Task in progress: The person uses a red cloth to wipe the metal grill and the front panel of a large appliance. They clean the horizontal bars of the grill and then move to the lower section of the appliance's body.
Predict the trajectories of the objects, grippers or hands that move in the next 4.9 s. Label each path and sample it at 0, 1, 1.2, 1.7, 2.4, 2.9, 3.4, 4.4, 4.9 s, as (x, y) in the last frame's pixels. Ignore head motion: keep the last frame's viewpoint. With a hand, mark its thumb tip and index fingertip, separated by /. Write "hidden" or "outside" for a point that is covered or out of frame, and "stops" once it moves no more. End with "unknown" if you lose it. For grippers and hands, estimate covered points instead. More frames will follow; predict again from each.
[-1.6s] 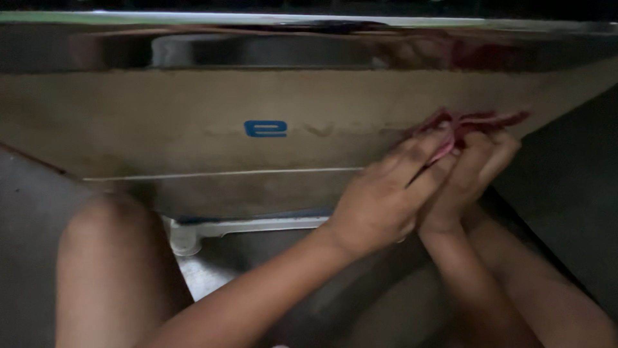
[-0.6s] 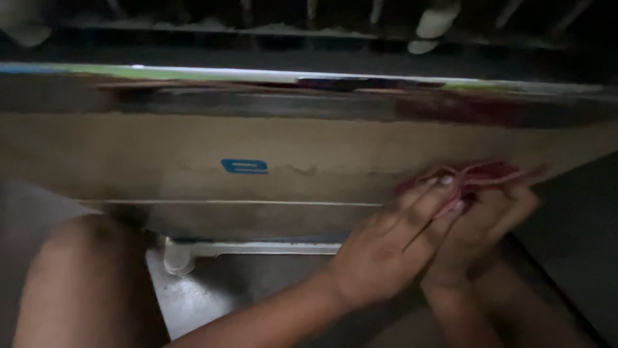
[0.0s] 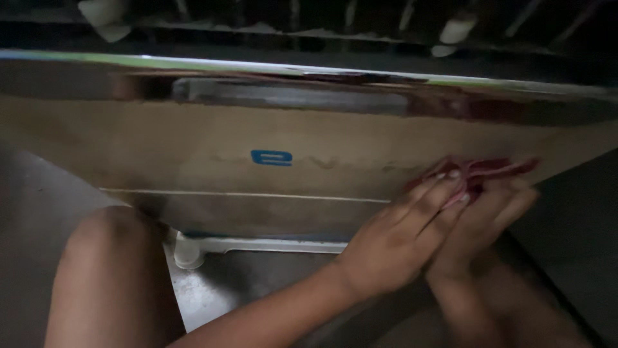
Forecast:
red cloth: (473, 177) (448, 188) (401, 178) (326, 188) (322, 154) (301, 170) (251, 161) (195, 157) (164, 88)
left hand: (439, 234)/(462, 197) (393, 244)/(422, 196) (340, 233)/(367, 190) (282, 226)/(282, 189) (284, 158)/(282, 147) (274, 182)/(276, 169) (189, 208)/(196, 168) (175, 184)/(166, 136) (155, 165)/(140, 108)
right hand: (460, 184)/(490, 175) (446, 186)/(427, 175) (382, 177)/(417, 171) (327, 197)/(345, 188) (316, 151)/(334, 145) (313, 191)/(316, 160) (281, 169)/(270, 141) (226, 184)/(199, 156) (216, 189)/(185, 154)

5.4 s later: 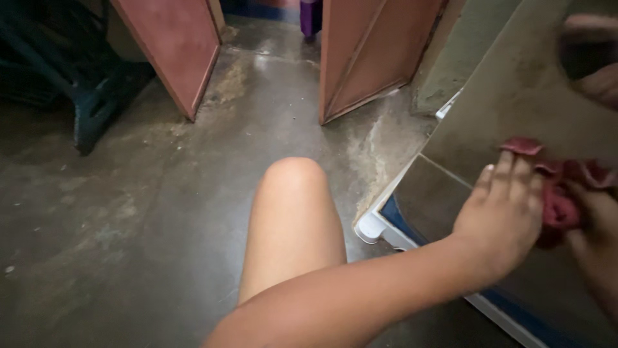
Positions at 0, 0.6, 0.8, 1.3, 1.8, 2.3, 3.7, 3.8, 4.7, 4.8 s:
red cloth: (556, 191) (581, 150) (568, 141) (501, 149) (574, 158) (567, 171) outside outside outside outside
left hand: (527, 206)/(531, 168) (540, 194)/(553, 133) (530, 191)/(536, 135) (488, 202)/(492, 150) (507, 201)/(564, 155) (519, 210)/(571, 159) (612, 271)/outside outside outside outside
right hand: (555, 215)/(564, 186) (558, 185)/(576, 140) (565, 183)/(566, 139) (513, 196)/(506, 160) (582, 196)/(591, 169) (587, 212)/(584, 177) outside outside outside outside

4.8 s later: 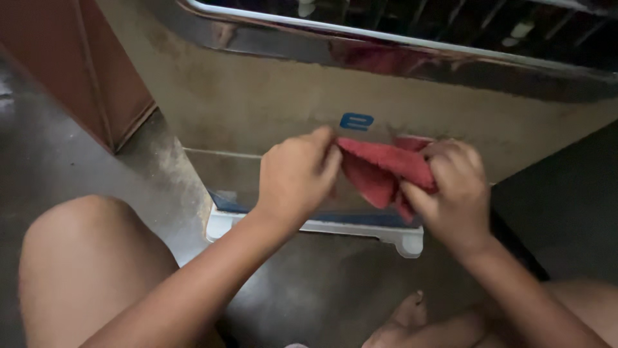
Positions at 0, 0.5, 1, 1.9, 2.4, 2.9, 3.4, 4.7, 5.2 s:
red cloth: (386, 171) (395, 112) (390, 108) (383, 128) (387, 109) (358, 124) (360, 132) (368, 131) (394, 121)
left hand: (337, 146)/(330, 145) (342, 118)/(351, 84) (353, 150)/(373, 103) (343, 177)/(360, 124) (345, 160)/(361, 101) (342, 173)/(352, 125) (327, 177)/(343, 126) (334, 180)/(353, 131) (353, 164)/(354, 112)
right hand: (404, 185)/(420, 160) (447, 116)/(466, 113) (434, 123)/(441, 97) (428, 149)/(428, 119) (449, 112)/(439, 94) (399, 147)/(385, 123) (406, 161)/(388, 132) (408, 138)/(398, 127) (467, 131)/(456, 120)

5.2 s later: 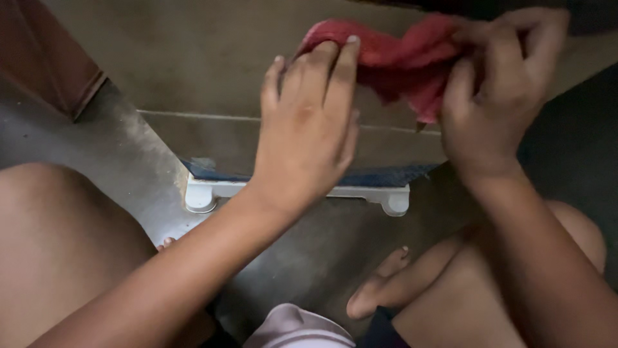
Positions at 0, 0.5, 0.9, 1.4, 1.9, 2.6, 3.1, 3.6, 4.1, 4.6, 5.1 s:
red cloth: (396, 60) (393, 93) (379, 108) (377, 89) (391, 80) (397, 100) (452, 70) (429, 84) (430, 66) (416, 46) (405, 65)
left hand: (346, 116)/(348, 46) (361, 103)/(369, 89) (353, 121)/(352, 112) (312, 92)/(304, 84) (348, 61)/(338, 27) (373, 94)/(374, 79) (395, 90)/(428, 31) (404, 118)/(427, 87) (393, 83)/(412, 46) (378, 87)/(416, 34) (351, 91)/(350, 67)
right hand: (480, 71)/(469, 55) (426, 81)/(427, 66) (403, 98)/(403, 84) (435, 79)/(443, 66) (472, 60)/(460, 42) (418, 79)/(432, 69) (513, 58)/(530, 65) (443, 102)/(435, 101) (435, 85)/(463, 62) (362, 127)/(392, 68) (349, 121)/(372, 75)

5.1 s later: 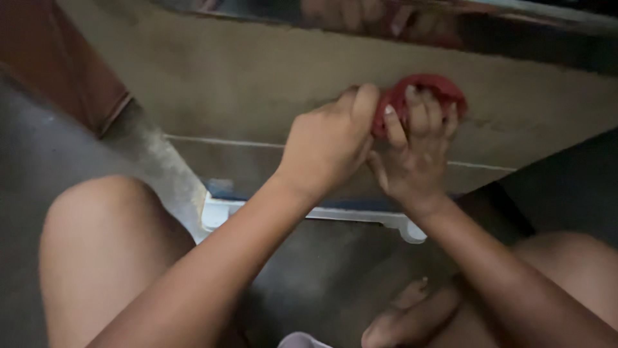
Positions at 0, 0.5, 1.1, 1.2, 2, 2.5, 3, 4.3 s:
red cloth: (417, 102) (400, 79) (400, 104) (400, 95) (374, 75) (375, 102) (413, 68) (451, 104)
left hand: (367, 123)/(366, 103) (347, 79)/(338, 63) (351, 130)/(349, 107) (352, 125)/(348, 99) (319, 88)/(305, 66) (337, 110)/(330, 97) (375, 76)/(368, 63) (427, 119)/(438, 93)
right hand: (363, 150)/(386, 109) (376, 132)/(393, 72) (349, 155)/(364, 104) (348, 145)/(359, 96) (331, 128)/(351, 73) (337, 153)/(364, 103) (357, 133)/(412, 76) (372, 166)/(445, 116)

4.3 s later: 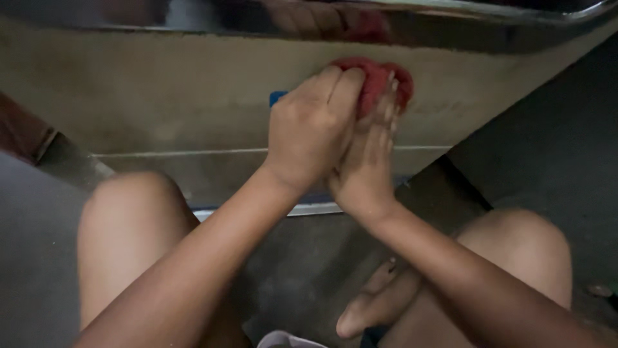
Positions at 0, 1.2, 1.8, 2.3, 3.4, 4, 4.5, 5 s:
red cloth: (377, 85) (322, 78) (351, 55) (342, 76) (303, 112) (345, 57) (390, 105) (445, 54)
left hand: (353, 101)/(357, 75) (302, 126)/(311, 82) (322, 102)/(345, 53) (317, 143)/(321, 70) (289, 181)/(271, 112) (332, 126)/(326, 67) (379, 145)/(387, 93) (415, 152)/(423, 74)
right hand: (318, 152)/(376, 97) (285, 134)/(308, 84) (324, 140)/(354, 74) (320, 143)/(329, 81) (309, 165)/(290, 123) (334, 134)/(343, 68) (372, 171)/(383, 114) (385, 125)/(438, 70)

